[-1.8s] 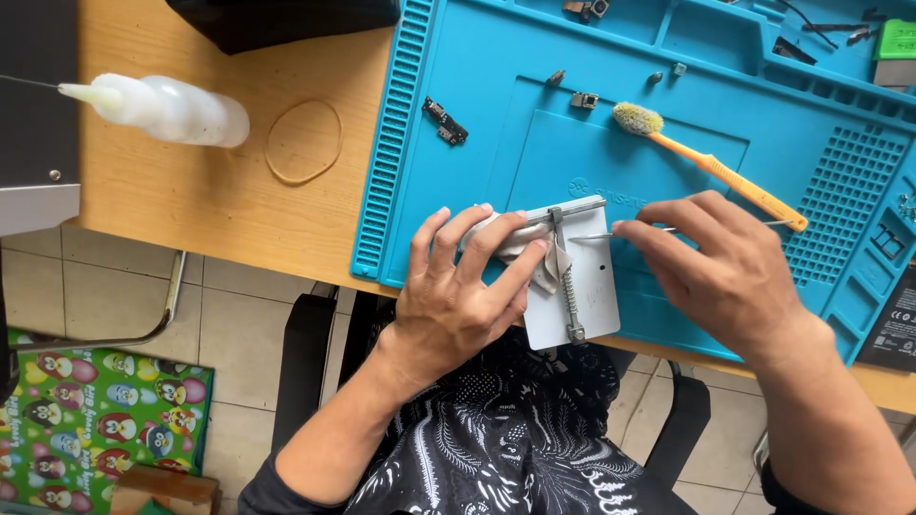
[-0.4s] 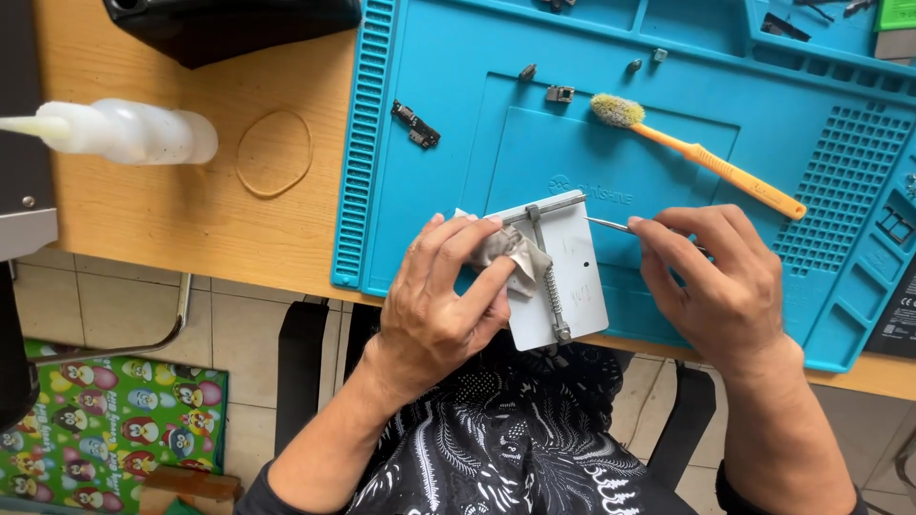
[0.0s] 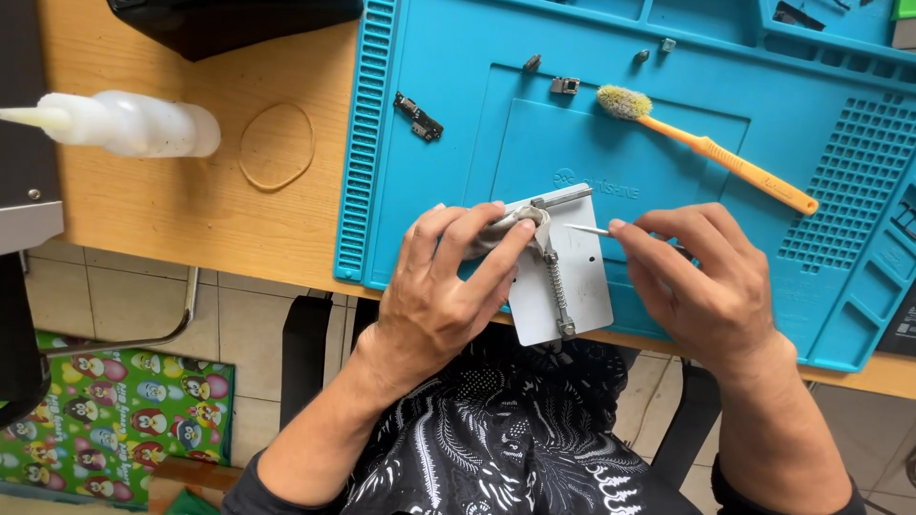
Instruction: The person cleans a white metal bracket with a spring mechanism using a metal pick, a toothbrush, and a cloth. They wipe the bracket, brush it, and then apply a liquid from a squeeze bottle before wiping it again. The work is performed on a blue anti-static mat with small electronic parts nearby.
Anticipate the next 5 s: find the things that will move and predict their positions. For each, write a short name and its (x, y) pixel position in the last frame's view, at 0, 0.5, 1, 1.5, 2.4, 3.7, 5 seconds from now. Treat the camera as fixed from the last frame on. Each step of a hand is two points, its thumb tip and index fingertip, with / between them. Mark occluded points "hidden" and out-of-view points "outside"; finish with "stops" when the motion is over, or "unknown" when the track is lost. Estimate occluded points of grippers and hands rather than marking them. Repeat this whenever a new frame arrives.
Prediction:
white metal bracket with spring clamp: (551, 266) (554, 267) (560, 265) (559, 268) (562, 267) (560, 263) (576, 275)
white cleaning cloth: (518, 229) (519, 234) (524, 227) (509, 246) (523, 249) (528, 237) (541, 273)
metal pick (tweezers): (655, 239) (659, 243) (672, 243) (678, 240) (661, 232) (639, 248) (640, 377)
left hand: (512, 253)/(528, 222) (510, 252)/(521, 233) (518, 240)/(525, 238) (517, 249)/(506, 209) (530, 260)/(544, 230) (518, 257)/(536, 220) (528, 298)/(539, 252)
right hand: (634, 234)/(616, 227) (644, 234)/(620, 229) (645, 235)/(629, 232) (657, 227)/(644, 222) (630, 219)/(605, 222) (608, 221)/(586, 215) (626, 351)/(609, 301)

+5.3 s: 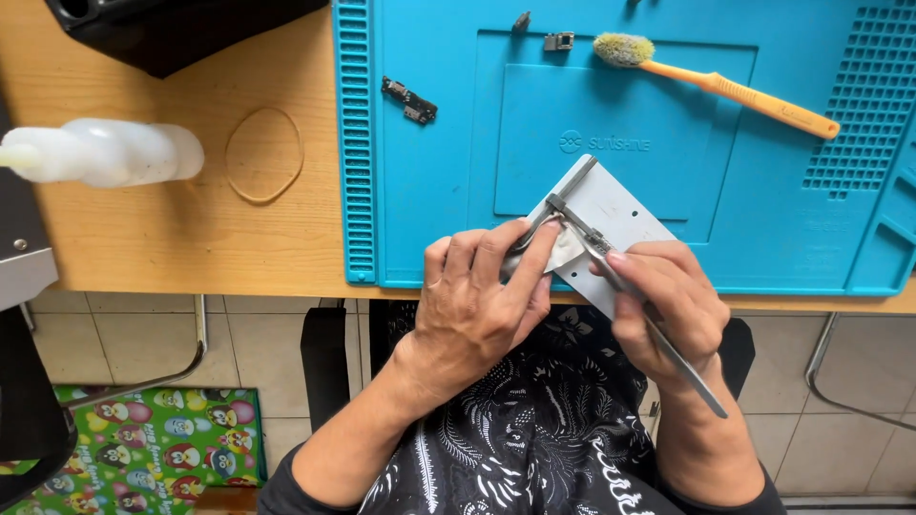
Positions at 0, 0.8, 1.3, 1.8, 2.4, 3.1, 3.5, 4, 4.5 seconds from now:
white metal bracket with spring clamp: (598, 236) (610, 225) (606, 217) (606, 218) (608, 216) (617, 216) (616, 224) (639, 243) (624, 247)
white cleaning cloth: (558, 249) (560, 243) (553, 245) (553, 242) (553, 243) (566, 245) (570, 255) (593, 233) (297, 294)
metal pick (tweezers): (651, 326) (636, 321) (628, 310) (617, 315) (619, 313) (626, 318) (662, 339) (717, 352) (712, 294)
left hand: (542, 269)/(552, 228) (543, 264)/(543, 235) (542, 265)/(547, 233) (543, 268)/(547, 231) (549, 274)/(546, 230) (549, 268)/(566, 229) (545, 263)/(565, 231) (559, 226)/(569, 225) (277, 324)/(283, 308)
right hand: (629, 284)/(612, 261) (589, 269)/(587, 251) (580, 262)/(582, 246) (579, 256)/(577, 242) (588, 259)/(578, 245) (591, 266)/(588, 251) (626, 299)/(619, 283) (708, 328)/(696, 302) (664, 281)/(672, 264)

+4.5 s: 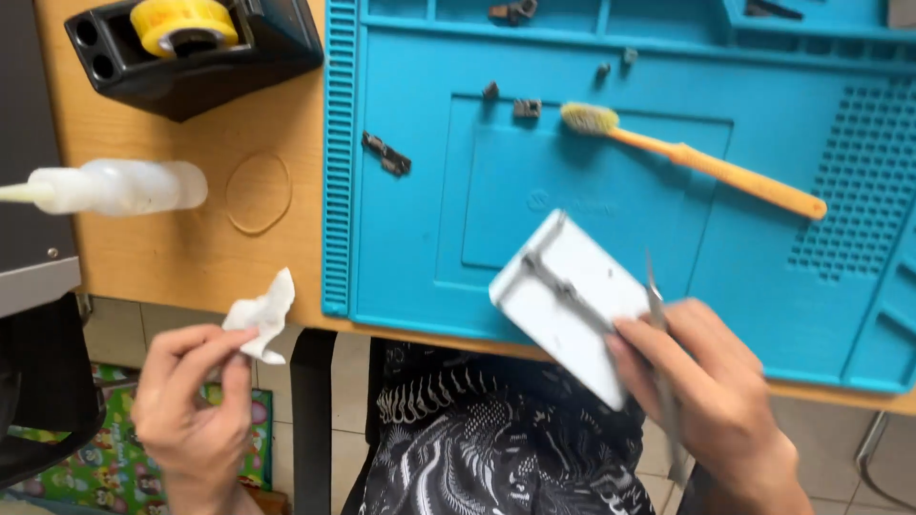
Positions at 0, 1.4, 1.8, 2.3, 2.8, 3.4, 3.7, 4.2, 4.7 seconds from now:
white metal bracket with spring clamp: (580, 305) (701, 422) (681, 445) (641, 412) (680, 409) (666, 359) (676, 357) (683, 366) (716, 394)
white cleaning cloth: (263, 316) (473, 387) (619, 409) (565, 360) (673, 315) (560, 324) (580, 362) (577, 375) (542, 358)
metal pick (tweezers): (663, 365) outside outside (688, 514) (688, 491) (694, 482) (704, 482) (711, 494) (769, 514)
left hand: (241, 342)/(246, 329) (449, 378)/(459, 367) (628, 443)/(632, 377) (556, 373)/(568, 349) (689, 431)/(740, 406) (556, 272)/(580, 272) (597, 333)/(610, 337) (611, 361)/(608, 362) (566, 349)/(584, 319)
right hand: (616, 344)/(625, 328) (705, 490)/(659, 453) (692, 506)/(657, 416) (652, 495)/(627, 406) (689, 451)/(670, 329) (659, 417)/(648, 374) (669, 413)/(658, 368) (675, 423)/(665, 376) (715, 461)/(683, 419)

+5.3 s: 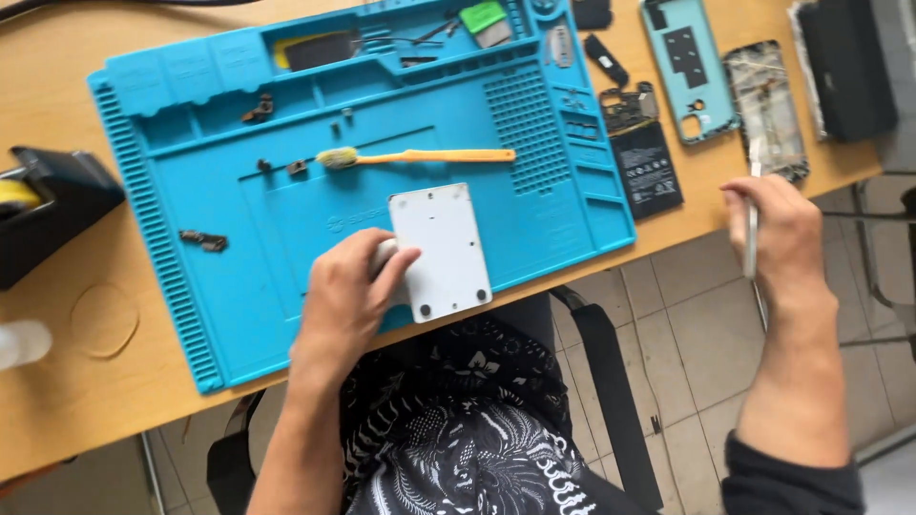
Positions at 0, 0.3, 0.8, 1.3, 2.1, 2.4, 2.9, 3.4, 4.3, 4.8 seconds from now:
white cleaning cloth: (384, 255) (354, 290) (466, 320) (499, 328) (500, 368) (474, 361) (552, 271) (529, 224) (423, 225) (416, 228)
metal pick (tweezers): (753, 215) (698, 196) (681, 187) stops
squeeze bottle with needle tip: (17, 345) (17, 345) (17, 345) (17, 345) (17, 345) (17, 345) outside (331, 270) (300, 261) (306, 270)
left hand: (410, 252)/(398, 251) (323, 273)/(306, 225) (436, 324)/(420, 248) (475, 343)/(468, 309) (490, 403)/(494, 407) (428, 423)/(432, 399) outside (335, 263)/(318, 228) (302, 248)/(285, 218) (304, 261)/(289, 231)
right hand: (728, 195)/(724, 192) (719, 186)/(706, 172) (514, 347)/(498, 294) (534, 343)/(549, 272) (507, 348)/(502, 341) (507, 373)/(498, 331) (566, 267)/(575, 251) (525, 226)/(535, 217) (428, 232)/(423, 228) (421, 236)/(415, 233)

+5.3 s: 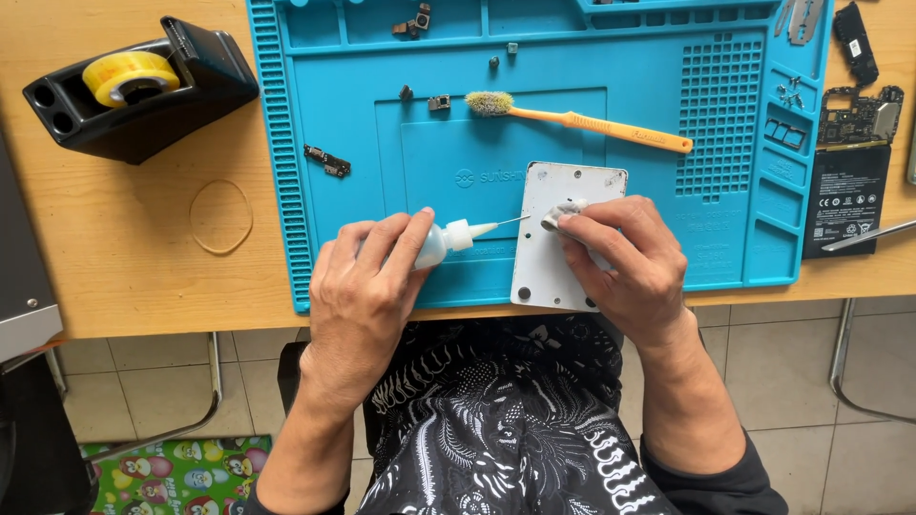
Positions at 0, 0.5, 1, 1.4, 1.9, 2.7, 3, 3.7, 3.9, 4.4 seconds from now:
white metal bracket with spring clamp: (568, 237) (574, 237) (572, 234) (567, 237) (549, 240) (550, 240) (553, 236) (576, 249) (586, 260) (564, 270)
white cleaning cloth: (564, 216) (561, 225) (552, 222) (535, 216) (510, 172) (525, 176) (532, 152) (588, 167) (607, 182) (611, 223)
squeeze bottle with needle tip: (421, 246) (372, 210) (122, 245) (133, 262) stops
left hand: (431, 245)/(426, 214) (398, 232)/(354, 185) (191, 282)/(88, 281) (548, 298)/(537, 259) (531, 294)/(522, 258) (527, 296)/(516, 258) (524, 291)/(517, 261) (561, 330)/(540, 267) (609, 330)/(585, 266) (575, 316)/(567, 280)
right hand: (566, 226)/(564, 223) (561, 234)/(557, 231) (550, 242)/(543, 229) (546, 224)/(530, 210) (520, 182)/(512, 182) (548, 205)/(511, 196) (566, 177)/(524, 165) (602, 185)/(582, 170) (617, 196)/(613, 188) (620, 240)/(611, 226)

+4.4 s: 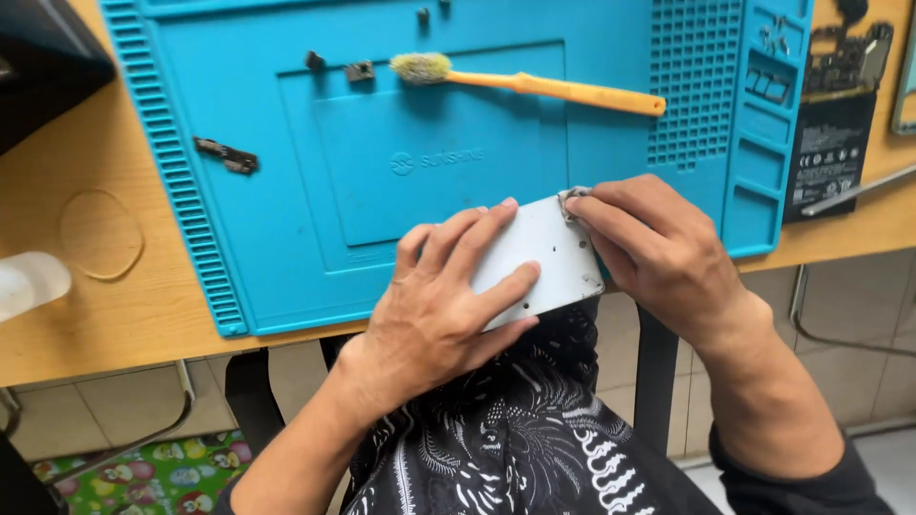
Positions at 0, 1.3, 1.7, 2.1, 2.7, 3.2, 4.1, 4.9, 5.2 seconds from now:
white cleaning cloth: (574, 202) (597, 209) (609, 239) (699, 236) (721, 218) (712, 220) (705, 226) (593, 264) (591, 264)
squeeze bottle with needle tip: (23, 283) (23, 283) (23, 283) (23, 283) (312, 250) (450, 211) (407, 250) (9, 320) (31, 334)
left hand: (538, 314)/(527, 273) (547, 307)/(536, 266) (546, 312)/(535, 269) (403, 311)/(306, 298) (326, 243)/(316, 218) (426, 205)/(502, 187) (384, 232)/(434, 211) (92, 315)/outside (473, 313)/(387, 216)
right hand: (585, 220)/(574, 206) (606, 225)/(593, 213) (617, 259)/(603, 247) (736, 224)/(733, 212) (762, 215)/(762, 205) (752, 219)/(747, 206) (745, 224)/(737, 210) (591, 285)/(580, 282) (584, 284)/(578, 286)

